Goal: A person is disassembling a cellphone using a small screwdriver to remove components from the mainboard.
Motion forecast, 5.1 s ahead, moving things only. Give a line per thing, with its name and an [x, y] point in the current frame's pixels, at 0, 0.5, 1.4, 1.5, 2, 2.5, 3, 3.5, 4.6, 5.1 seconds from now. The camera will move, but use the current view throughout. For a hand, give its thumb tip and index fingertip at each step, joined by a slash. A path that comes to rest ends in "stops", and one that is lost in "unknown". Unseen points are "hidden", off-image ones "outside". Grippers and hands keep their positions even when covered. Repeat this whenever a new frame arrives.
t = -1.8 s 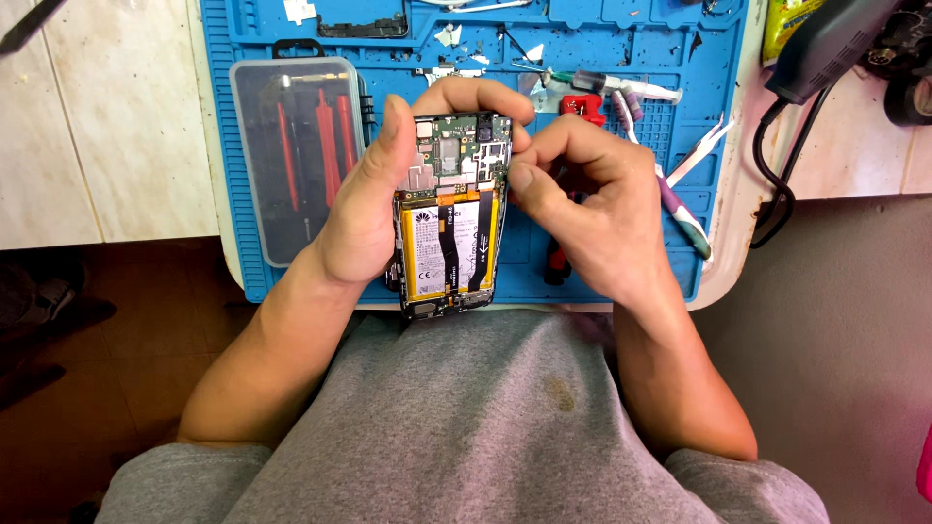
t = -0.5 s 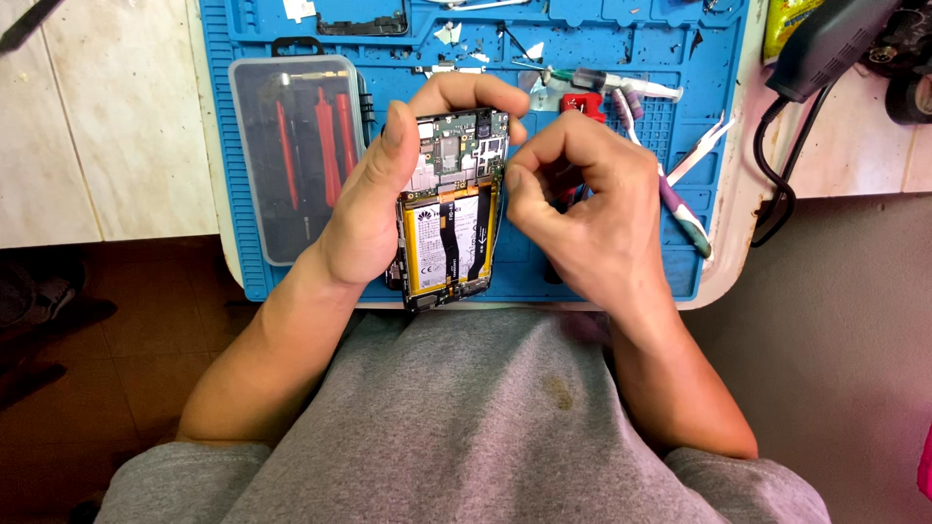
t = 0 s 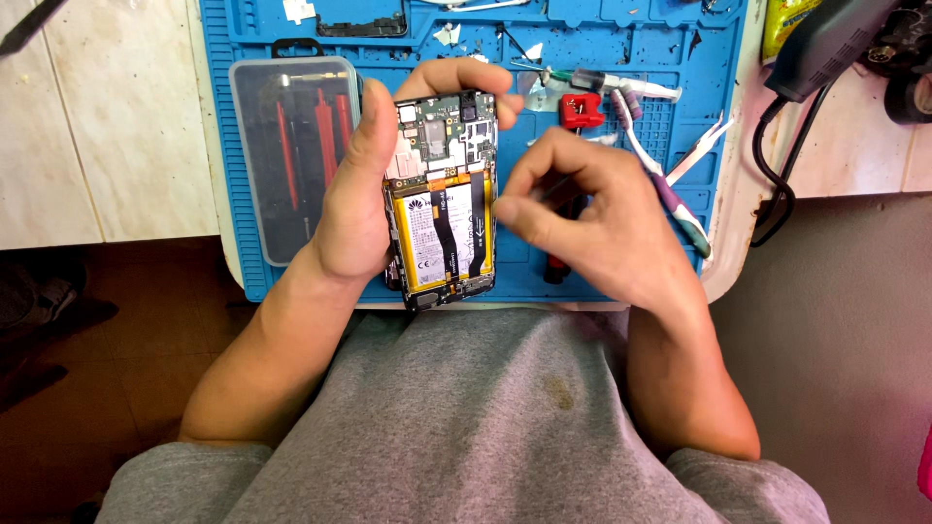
left hand: [368, 91]/[495, 81] [368, 98]/[501, 101] [392, 104]/[520, 120] [389, 105]/[517, 121] [385, 101]/[518, 113] [390, 105]/[518, 116] [391, 103]/[525, 125] [390, 102]/[521, 118] [394, 109]/[524, 123] [386, 106]/[520, 117]
right hand: [502, 201]/[518, 205] [495, 216]/[512, 220] [503, 212]/[538, 165] [500, 212]/[538, 164] [509, 199]/[546, 166] [502, 197]/[559, 167] [513, 175]/[558, 147] [514, 169]/[570, 144] [511, 184]/[562, 145] [520, 176]/[568, 143]

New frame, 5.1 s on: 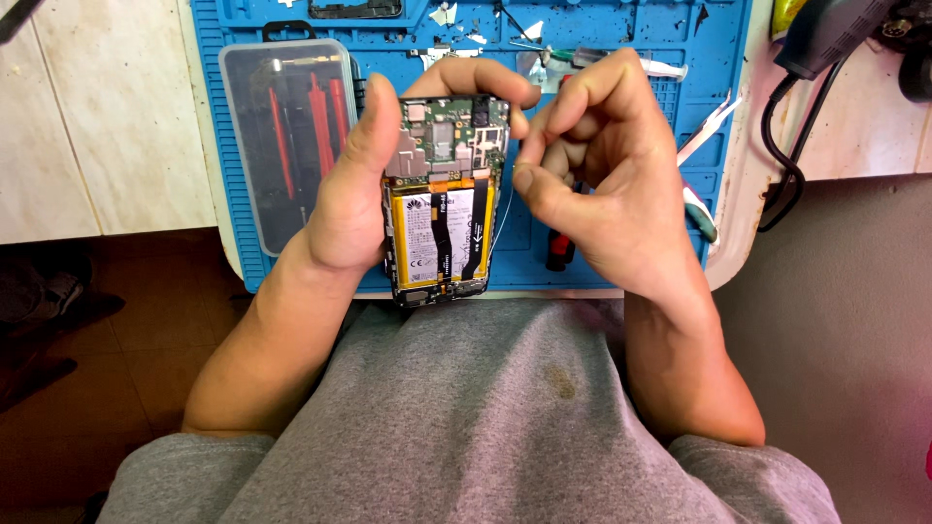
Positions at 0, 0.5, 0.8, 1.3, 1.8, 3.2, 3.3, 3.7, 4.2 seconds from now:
opened Huawei phone with exposed mainboard and battery: [446, 201] [416, 177] [409, 168] [408, 167] [411, 174] [470, 131] [471, 131] [492, 144] [495, 145]
left hand: [374, 87]/[517, 99] [316, 43]/[476, 44] [301, 34]/[455, 30] [299, 32]/[452, 26] [305, 39]/[461, 30] [395, 90]/[540, 117] [403, 95]/[533, 106] [476, 145]/[515, 94] [481, 146]/[524, 91]
right hand: [519, 161]/[568, 126] [571, 208]/[601, 178] [604, 231]/[632, 210] [610, 199]/[641, 178] [486, 257]/[498, 258] [510, 223]/[495, 188] [507, 222]/[499, 191] [520, 234]/[513, 196] [531, 206]/[524, 191]

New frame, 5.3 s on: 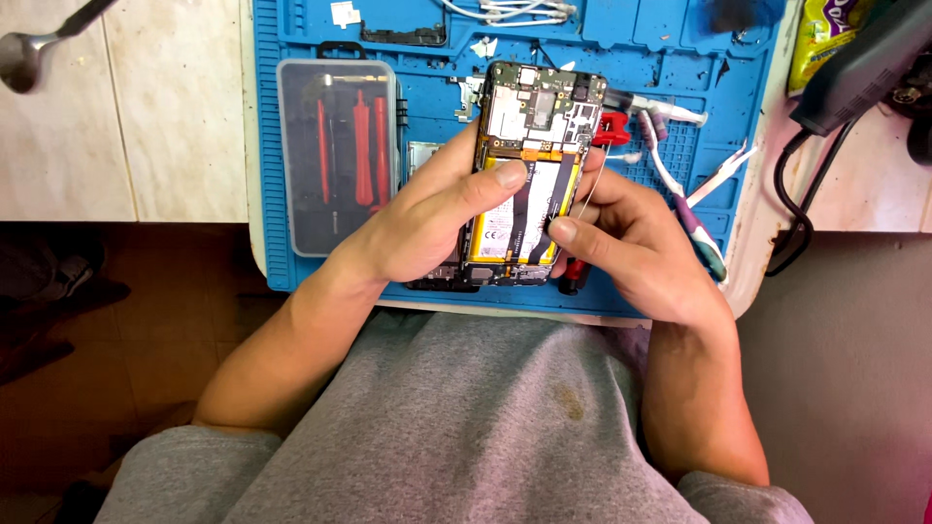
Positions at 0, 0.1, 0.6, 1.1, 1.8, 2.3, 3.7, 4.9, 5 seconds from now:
opened Huawei phone with exposed mainboard and battery: [530, 175] [531, 175] [530, 173] [497, 176] [486, 159] [484, 162] [480, 156] [501, 186] [499, 186]
left hand: [520, 170]/[565, 127] [520, 172]/[564, 130] [501, 161]/[562, 124] [459, 127]/[555, 146] [440, 93]/[548, 114] [432, 98]/[560, 156] [430, 91]/[551, 136] [438, 131]/[550, 123] [431, 125]/[548, 82]
right hand: [555, 228]/[534, 200] [557, 229]/[542, 211] [560, 229]/[547, 215] [563, 208]/[571, 218] [629, 223]/[645, 218] [550, 221]/[552, 236] [548, 221]/[586, 201] [533, 197]/[599, 126] [531, 204]/[599, 129]

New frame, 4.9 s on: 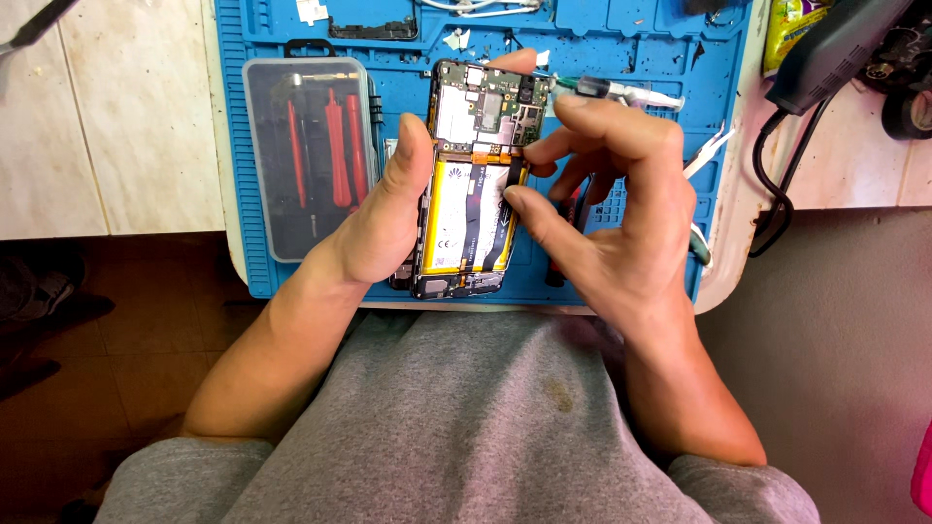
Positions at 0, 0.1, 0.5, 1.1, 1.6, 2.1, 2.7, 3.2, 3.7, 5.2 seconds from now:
opened Huawei phone with exposed mainboard and battery: [478, 180] [475, 180] [470, 177] [474, 179] [470, 173] [462, 167] [463, 166] [469, 170] [478, 174] [509, 181]
left hand: [408, 127]/[525, 113] [399, 121]/[521, 71] [385, 103]/[522, 55] [398, 98]/[524, 55] [391, 95]/[522, 55] [379, 87]/[508, 45] [386, 91]/[504, 41] [411, 103]/[530, 98] [430, 112]/[523, 103] [408, 125]/[470, 41]
right hand: [511, 190]/[572, 114] [510, 197]/[572, 117] [516, 203]/[567, 132] [524, 200]/[561, 154] [569, 216]/[587, 232] [529, 258]/[519, 229] [512, 258]/[526, 265] [522, 228]/[533, 231] [519, 216]/[533, 177] [537, 219]/[563, 186]

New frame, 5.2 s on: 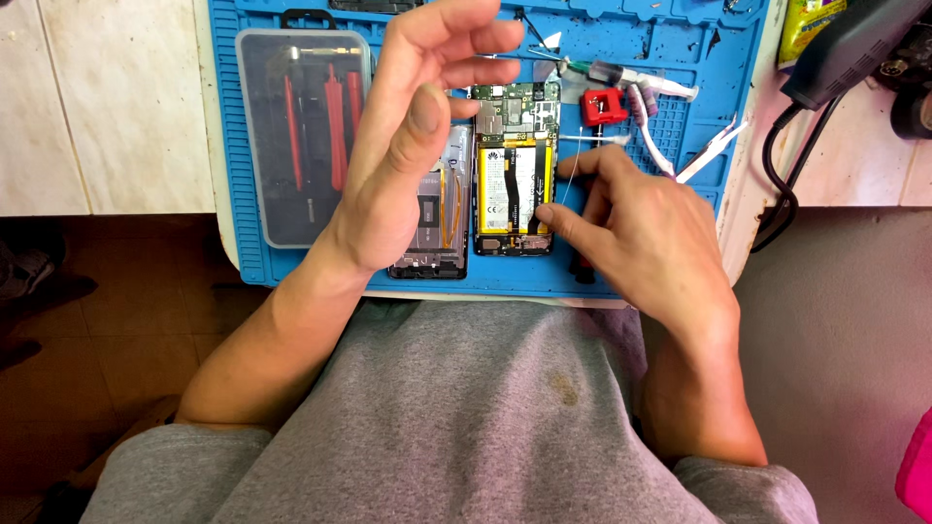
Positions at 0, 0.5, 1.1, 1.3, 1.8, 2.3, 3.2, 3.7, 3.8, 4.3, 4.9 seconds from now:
opened Huawei phone with exposed mainboard and battery: [515, 169] [514, 168] [511, 172] [510, 171] [522, 177] [510, 208] stops
red and black screwdriver: [582, 266] [582, 266] [582, 266] [582, 266] [582, 266] [582, 266] [581, 217] [614, 207] [607, 142] stops
left hand: [426, 106]/[488, 17] [470, 123]/[481, 12] [446, 116]/[459, 87] [443, 109]/[457, 92] [443, 114]/[456, 90] [455, 119]/[474, 84] [468, 98]/[470, 8] [470, 97]/[472, 9] [470, 99]/[475, 12] [471, 99]/[477, 23] [471, 109]/[486, 51]
right hand: [543, 210]/[570, 176] [559, 198]/[579, 155] [499, 179]/[529, 81] [496, 179]/[534, 86] [511, 179]/[556, 95] [544, 130]/[577, 86] [565, 205]/[583, 193] [583, 190]/[606, 176] [566, 203]/[591, 192] [561, 180]/[581, 151] [581, 146]/[594, 149]

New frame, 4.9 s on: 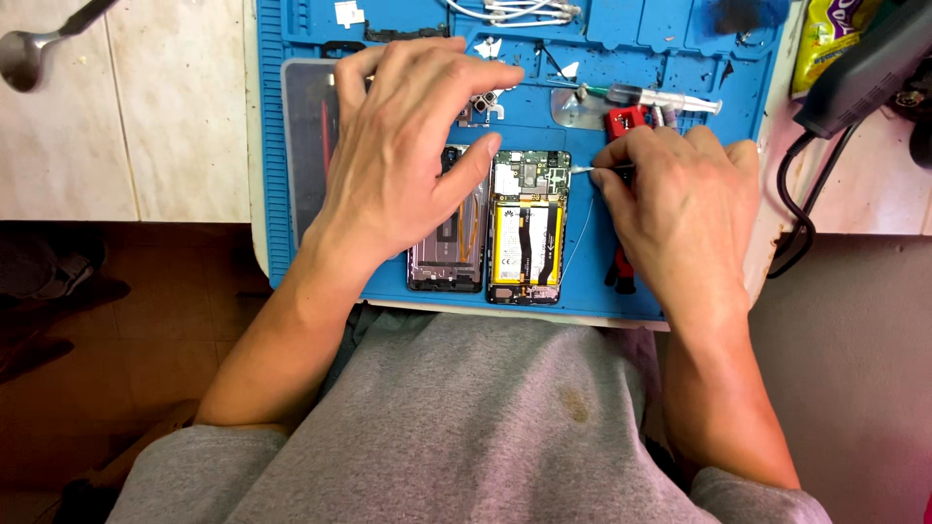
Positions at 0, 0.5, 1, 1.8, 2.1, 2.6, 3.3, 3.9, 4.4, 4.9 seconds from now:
opened Huawei phone with exposed mainboard and battery: [527, 226] [527, 226] [527, 227] [524, 226] [524, 225] [531, 206] stops
white cotton swab: [604, 169] [626, 150] [634, 152] [634, 152] [634, 152] [634, 152] hidden hidden hidden hidden
left hand: [494, 133]/[510, 82] [495, 138]/[511, 94] [503, 149]/[516, 123] [489, 147]/[518, 131] [473, 148]/[520, 135] [467, 156]/[518, 130] [469, 164]/[500, 146] stops
right hand: [599, 169]/[611, 172] [600, 184]/[623, 142] [522, 306]/[552, 204] [532, 306]/[560, 203] [531, 302]/[551, 208] [531, 289]/[573, 245] [541, 191]/[569, 188] [539, 188]/[560, 178] [543, 191]/[556, 178] [542, 198]/[564, 173]

